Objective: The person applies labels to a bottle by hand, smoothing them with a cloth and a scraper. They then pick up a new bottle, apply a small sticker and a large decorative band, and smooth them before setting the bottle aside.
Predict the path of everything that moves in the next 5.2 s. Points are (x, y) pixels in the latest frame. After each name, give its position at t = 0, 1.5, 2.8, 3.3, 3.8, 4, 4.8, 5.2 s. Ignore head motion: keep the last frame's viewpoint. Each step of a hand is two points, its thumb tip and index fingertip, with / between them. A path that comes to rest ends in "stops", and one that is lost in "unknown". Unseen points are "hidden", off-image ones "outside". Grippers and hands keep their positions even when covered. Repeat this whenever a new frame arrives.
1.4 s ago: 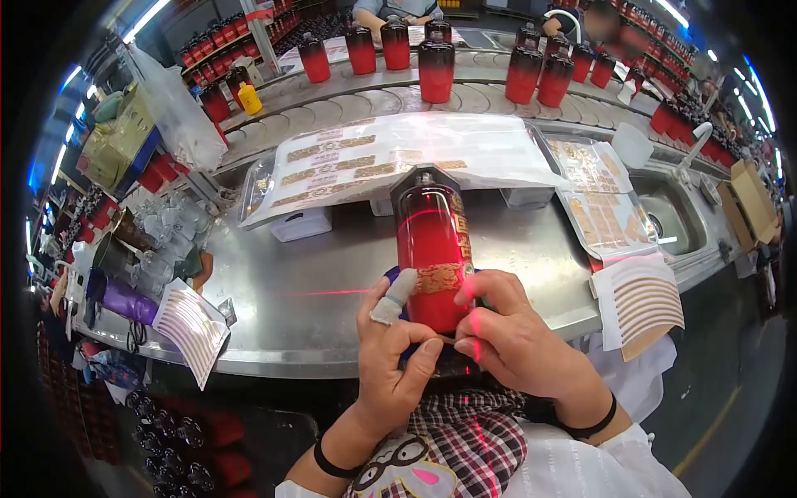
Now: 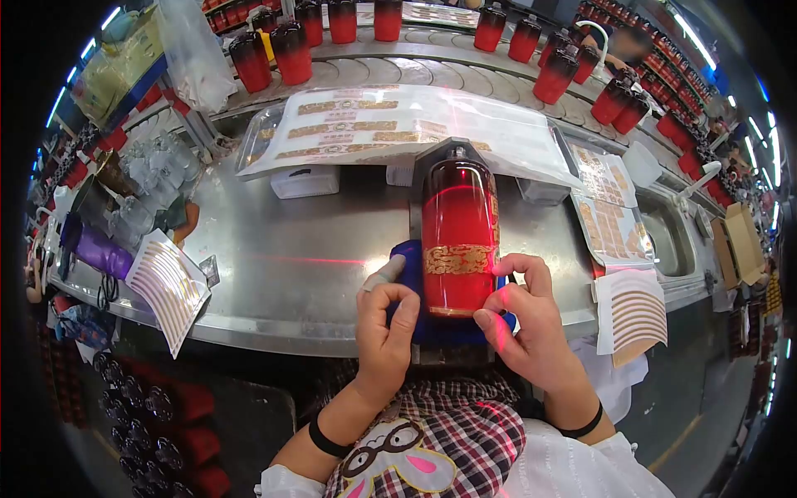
thin gold strip label: (453, 312) (463, 311) (483, 313) (489, 310) stops
left hand: (418, 304)/(413, 298) (445, 302)/(415, 274) (442, 342)/(453, 343) (451, 342)/(467, 344) (451, 336)/(463, 338) stops
right hand: (479, 320)/(490, 314) (484, 315)/(499, 313) (506, 315)/(510, 317) (507, 315)/(513, 313) (513, 317)/(515, 314) stops

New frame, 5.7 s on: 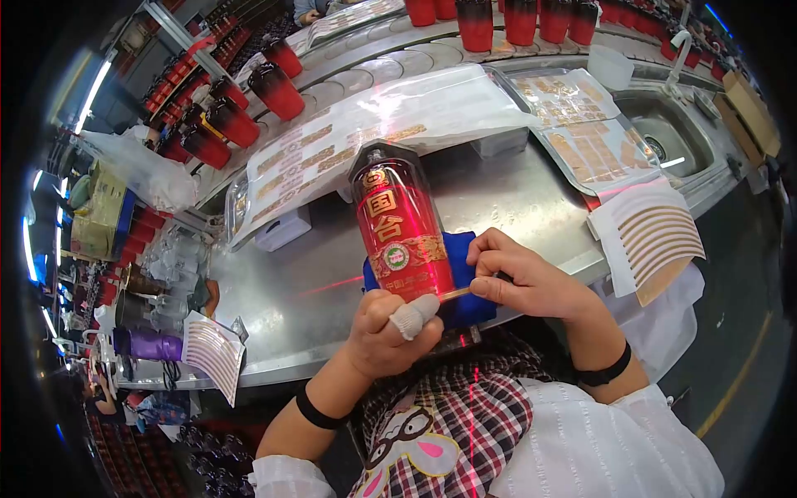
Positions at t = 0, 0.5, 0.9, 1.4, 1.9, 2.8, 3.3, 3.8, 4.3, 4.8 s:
red and black bottle: (398, 228) (400, 228) (399, 230) (398, 230) (401, 226) (401, 228) (377, 241) stops
thin gold strip label: (452, 294) (447, 296) (447, 295) (445, 296) (457, 292) (443, 301) (434, 307) (432, 297) stops
left hand: (423, 328)/(428, 329) (420, 333)/(427, 331) (424, 327)/(430, 329) (420, 333)/(427, 330) (443, 333)/(449, 322) (443, 337)/(450, 324) (393, 368)/(383, 355) unknown

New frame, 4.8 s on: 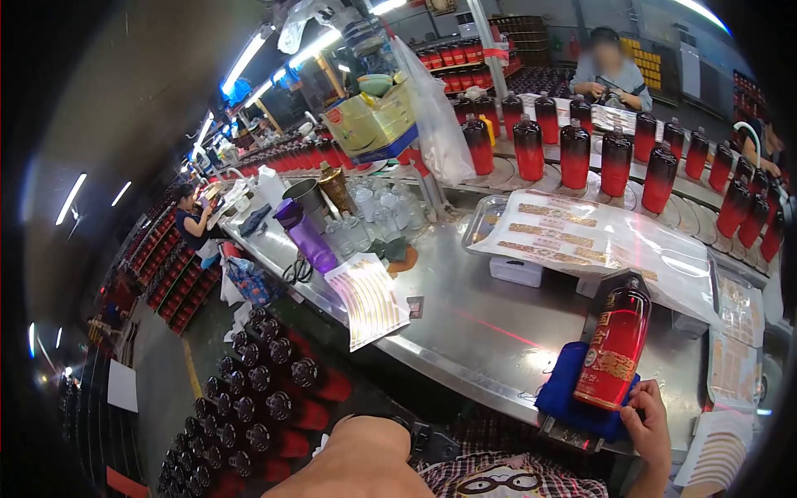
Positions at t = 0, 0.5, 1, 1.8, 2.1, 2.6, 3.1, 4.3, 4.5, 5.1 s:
red and black bottle: (615, 345) (615, 345) (615, 345) (615, 345) (615, 345) (630, 350) stops
thin gold strip label: (598, 402) (600, 404) (602, 404) (600, 405) (597, 405) (615, 410) stops
left hand: outside (554, 448)/(550, 432) (573, 410)/(568, 411) (574, 417)/(567, 414) (569, 412)/(570, 403) (574, 417)/(584, 421) (579, 420)/(588, 428) (583, 414)/(593, 419) (573, 417)/(583, 419) (581, 417)/(593, 421)
right hand: (618, 413)/(629, 415) (620, 412)/(632, 416) (620, 412)/(631, 418) (618, 413)/(631, 418) (619, 413)/(628, 411) (635, 423)/(635, 423) (636, 422)/(637, 418) (637, 421)/(637, 426) stops

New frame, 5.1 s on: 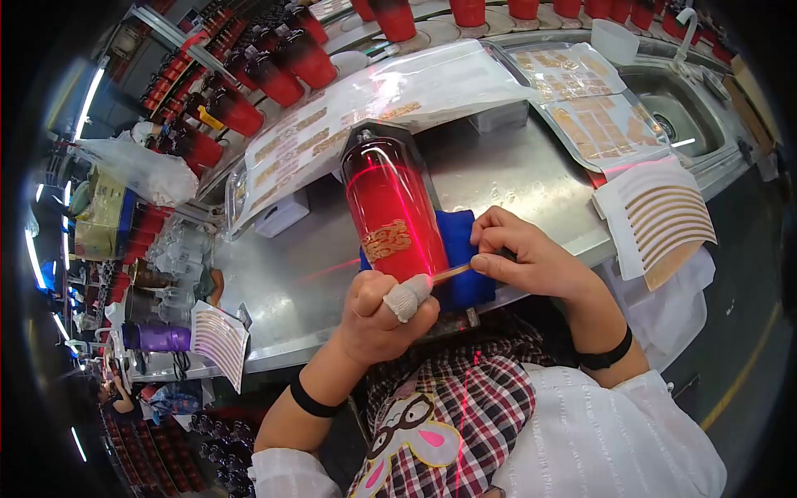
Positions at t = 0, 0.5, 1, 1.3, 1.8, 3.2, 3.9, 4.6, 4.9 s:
thin gold strip label: (450, 274) (440, 278) (433, 287) (439, 279) (450, 272) (422, 287) (402, 294) (425, 286) (426, 287)
left hand: (417, 308)/(428, 306) (412, 314)/(419, 310) (396, 303)/(397, 313) (400, 305)/(407, 317) (421, 301)/(432, 308) (402, 293)/(355, 234) unknown
right hand: (475, 268)/(485, 262) (471, 274)/(481, 266) (474, 294)/(487, 287) (480, 273)/(489, 267) (472, 270)/(483, 263) (450, 286)/(436, 220) stops

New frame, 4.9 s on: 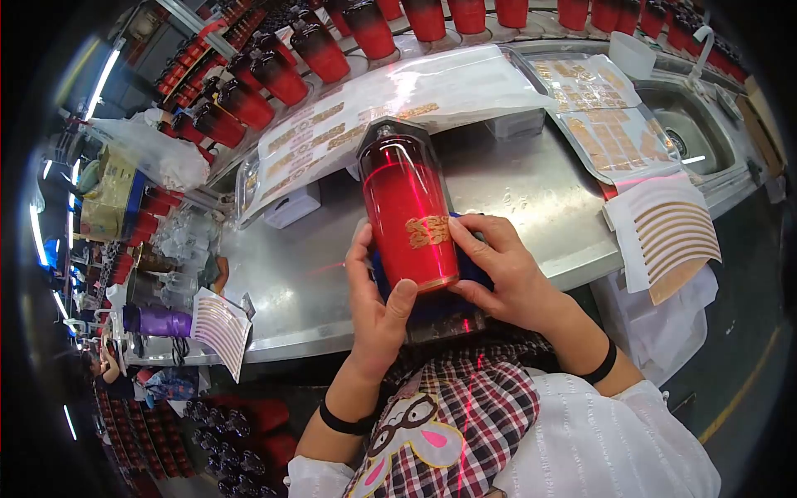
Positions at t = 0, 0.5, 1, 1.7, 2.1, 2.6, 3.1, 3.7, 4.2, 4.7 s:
thin gold strip label: (437, 286) (446, 282) (438, 287) (426, 293) (417, 292) (421, 288) (415, 288) (435, 285) stops
left hand: (415, 280)/(373, 226) (434, 272)/(371, 221) (432, 310)/(444, 302) (419, 303)/(409, 271) (425, 288)/(382, 238) (434, 278)/(388, 221) (423, 291)/(370, 233) (432, 285)/(368, 224) (433, 291)/(359, 233) (426, 292)/(359, 230)
right hand: (459, 287)/(453, 222) (460, 287)/(453, 220) (460, 285)/(454, 221) (463, 259)/(469, 245) (458, 262)/(466, 247) (459, 263)/(468, 251) (462, 266)/(467, 252) (634, 177)/(614, 156) (651, 135)/(662, 141) (639, 110)/(642, 107)

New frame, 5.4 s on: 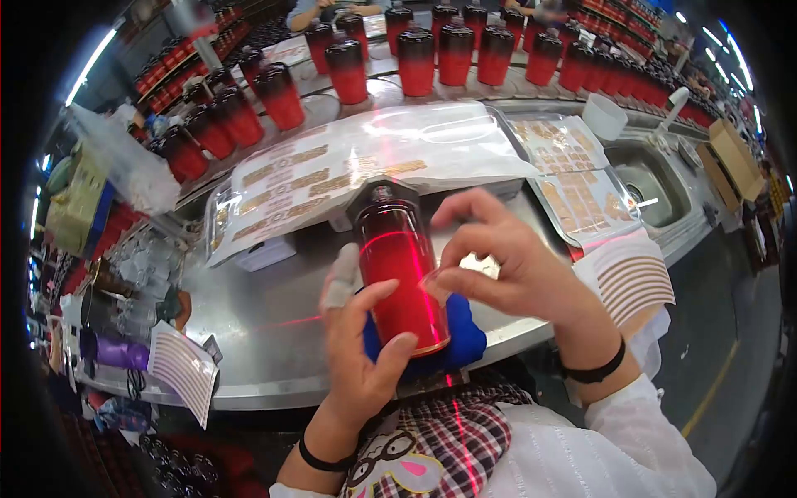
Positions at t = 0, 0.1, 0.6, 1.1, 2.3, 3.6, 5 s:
small square gold sticker: (430, 285) (428, 288) (422, 300) (477, 131) (403, 263) (395, 252) (405, 259)
left hand: (414, 329)/(395, 289) (414, 315)/(411, 300) (416, 313)/(410, 301) (378, 316)/(353, 265) (373, 299)/(348, 248) (381, 247)/(356, 219) (389, 252)/(355, 219)
right hand: (442, 286)/(452, 272) (421, 309)/(428, 294) (440, 303)/(446, 287) (481, 129)/(484, 125) (413, 254)/(418, 243) (418, 289)/(407, 242) (399, 233)/(391, 210)

